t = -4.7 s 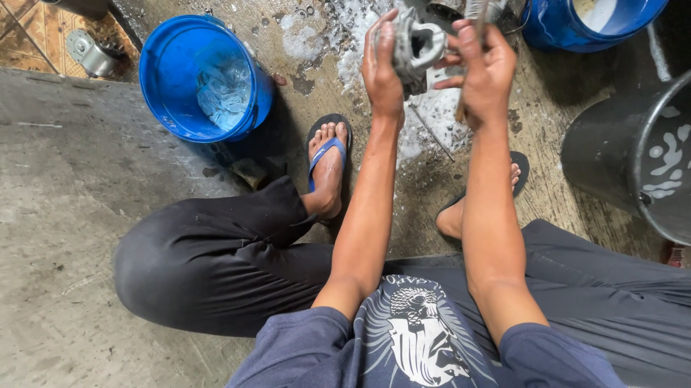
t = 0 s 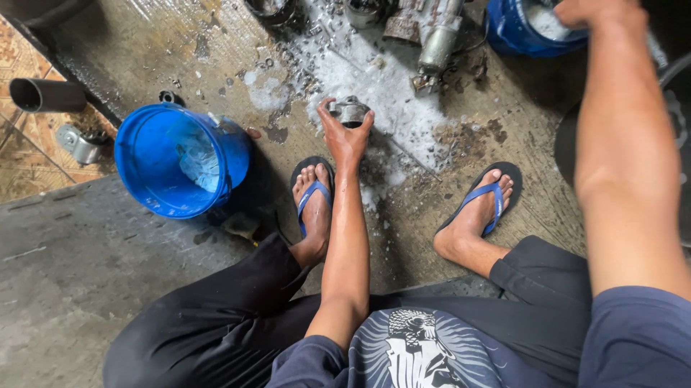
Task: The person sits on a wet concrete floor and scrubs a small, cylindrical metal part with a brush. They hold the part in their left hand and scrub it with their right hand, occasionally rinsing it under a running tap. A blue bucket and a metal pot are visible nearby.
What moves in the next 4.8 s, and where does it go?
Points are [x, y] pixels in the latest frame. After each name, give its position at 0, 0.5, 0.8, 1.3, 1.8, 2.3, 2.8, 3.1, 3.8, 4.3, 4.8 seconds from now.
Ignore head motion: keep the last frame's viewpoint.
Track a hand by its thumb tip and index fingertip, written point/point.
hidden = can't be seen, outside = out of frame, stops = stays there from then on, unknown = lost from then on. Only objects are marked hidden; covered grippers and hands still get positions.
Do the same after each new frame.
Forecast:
small cylindrical metal housing: [349, 111] [357, 117] [354, 118] [359, 116] [359, 124] [362, 107] [372, 106] [366, 110] [365, 115] [370, 121] [372, 112]
wooden-handled scrub brush: hidden hidden hidden [381, 91] [373, 111] [419, 123] [403, 112] [397, 121] [398, 130] [410, 137] [410, 119]
left hand: [374, 114]/[337, 100] [368, 113]/[342, 121] [359, 108]/[329, 105] [371, 114]/[343, 92] [344, 108]/[367, 111] [340, 97]/[370, 94] [343, 97]/[360, 96] [338, 102]/[356, 100] [336, 109]/[352, 106] [356, 106]/[362, 105] [367, 111]/[370, 95]

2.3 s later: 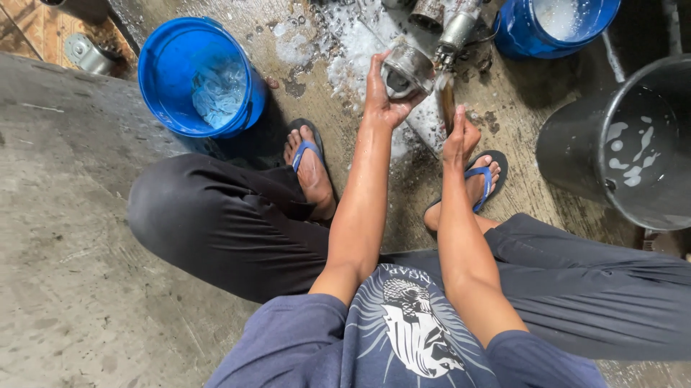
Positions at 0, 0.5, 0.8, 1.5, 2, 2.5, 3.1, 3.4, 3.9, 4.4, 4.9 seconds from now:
small cylindrical metal housing: [406, 71] [413, 75] [408, 77] [403, 84] [410, 86] [417, 75] [419, 62] [418, 73] [425, 75] [417, 70] [386, 75]
wooden-handled scrub brush: [447, 101] [434, 90] [428, 97] [427, 105] [436, 115] [443, 94] [440, 90] [438, 100] [437, 98] [440, 98] [413, 101]
left hand: [394, 53]/[412, 65] [391, 60]/[402, 66] [386, 62]/[398, 67] [380, 70]/[390, 75] [402, 68]/[405, 71] [417, 69]/[416, 62] [412, 51]/[401, 34] [416, 66]/[406, 50] [421, 73]/[430, 51] [411, 66]/[409, 43] [378, 68]/[366, 57]
right hand: [463, 106]/[456, 132] [450, 96]/[446, 122] [446, 102]/[444, 127] [443, 111]/[444, 137] [451, 110]/[445, 130] [460, 96]/[449, 116] [460, 90]/[457, 117] [460, 98]/[455, 126] [463, 97]/[452, 118] [462, 100]/[461, 129] [423, 116]/[418, 137]

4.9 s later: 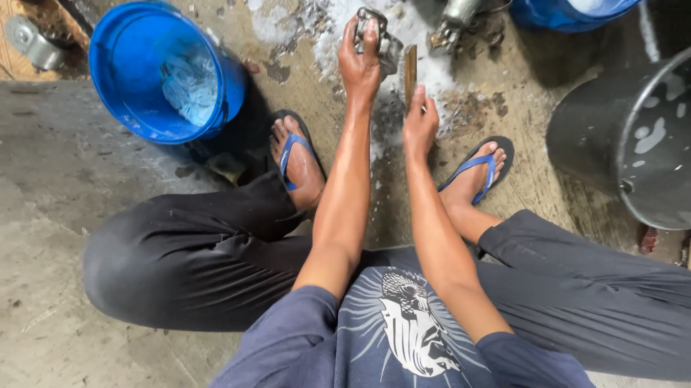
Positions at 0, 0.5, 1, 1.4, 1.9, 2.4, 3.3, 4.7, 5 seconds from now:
small cylindrical metal housing: [379, 43] [352, 51] [353, 65] [354, 70] [357, 68] [361, 75] [359, 66] [357, 65] [363, 61]
wooden-handled scrub brush: [410, 73] [379, 84] [381, 56] [375, 60] [380, 74] [387, 90] [376, 54] [383, 71] [398, 103]
left hand: [369, 37]/[355, 20] [356, 42]/[351, 37] [350, 54]/[346, 47] [355, 58]/[345, 46] [355, 55]/[347, 46] [359, 57]/[349, 48] [356, 55]/[352, 48] [356, 49]/[349, 42] [353, 46]/[352, 41]
right hand: [422, 91]/[416, 114] [390, 100]/[388, 89] [391, 88]/[394, 73] [386, 83]/[389, 67] [391, 89]/[393, 78] [397, 94]/[396, 81] [390, 80]/[390, 66] [389, 81]/[391, 72] [409, 114]/[412, 103]

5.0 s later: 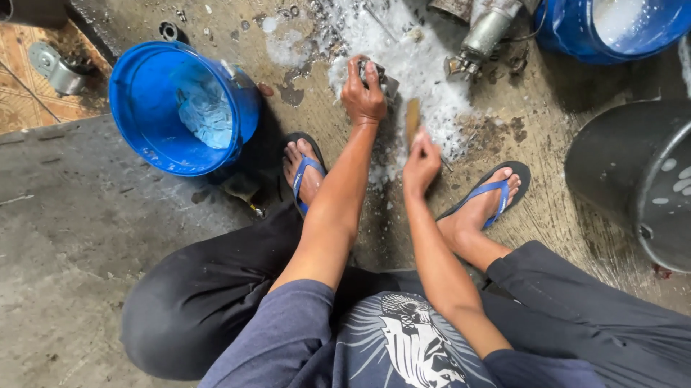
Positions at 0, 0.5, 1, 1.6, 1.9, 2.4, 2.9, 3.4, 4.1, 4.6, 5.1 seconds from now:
small cylindrical metal housing: [377, 81] [368, 72] [394, 88] [401, 55] [396, 63] [413, 52] [414, 58] [408, 51] [413, 38] [415, 50] [411, 45]
wooden-handled scrub brush: [412, 122] hidden hidden [430, 49] [428, 76] [452, 38] [452, 45] [447, 83] [444, 82] [473, 36] [457, 42]
left hand: [367, 66]/[366, 58] [393, 70]/[357, 55] [369, 63]/[380, 60] [397, 31]/[371, 32] [386, 29]/[369, 36] [399, 22]/[378, 20] [392, 17]/[389, 29] [383, 23]/[394, 19] [406, 7]/[386, 9] [418, 16]/[386, 6] [421, 15]/[387, 7]

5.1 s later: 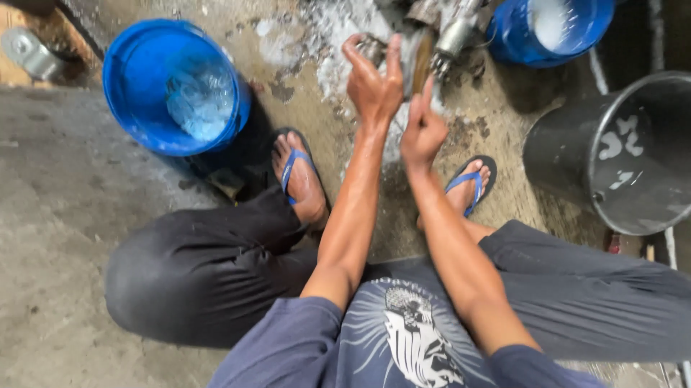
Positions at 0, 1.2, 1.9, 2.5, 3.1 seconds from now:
small cylindrical metal housing: [387, 59] [373, 74] [371, 87] [376, 96] [391, 84]
wooden-handled scrub brush: [422, 63] [405, 66] [400, 76] [569, 35] [555, 38]
left hand: [395, 33]/[364, 29] [346, 44]/[334, 49] [359, 46]/[353, 54] [355, 74]/[374, 71] [378, 62]/[391, 65]
right hand: [418, 100]/[434, 80] [409, 110]/[416, 90] [404, 112]/[414, 91] [567, 58]/[570, 42] [552, 65]/[561, 53]

